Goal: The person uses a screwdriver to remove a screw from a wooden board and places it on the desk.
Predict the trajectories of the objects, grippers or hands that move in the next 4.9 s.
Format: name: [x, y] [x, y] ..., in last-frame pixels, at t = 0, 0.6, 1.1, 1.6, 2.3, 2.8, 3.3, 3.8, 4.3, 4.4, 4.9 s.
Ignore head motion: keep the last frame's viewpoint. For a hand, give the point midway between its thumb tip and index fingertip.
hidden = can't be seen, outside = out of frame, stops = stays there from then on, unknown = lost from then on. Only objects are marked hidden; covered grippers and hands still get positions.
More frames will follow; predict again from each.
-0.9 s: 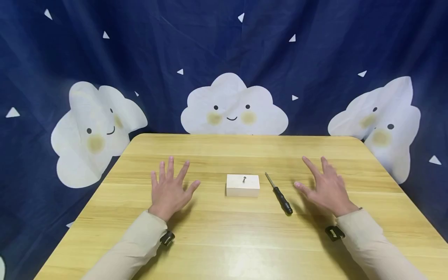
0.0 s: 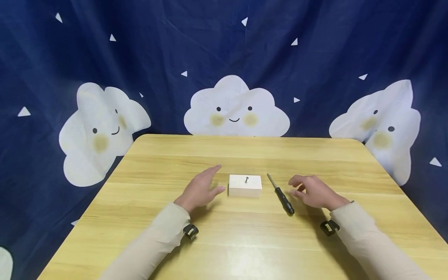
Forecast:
black-handled screwdriver: [281, 195] [281, 195] [281, 196] [281, 199] [279, 192] [282, 176] [282, 162] [274, 157] [263, 157] [262, 157] [257, 158]
left hand: [222, 177] [236, 183] stops
right hand: [290, 189] [280, 195] [279, 198] [281, 203] [281, 194] [280, 177] [284, 156] [278, 148] [267, 147] [265, 147] [258, 149]

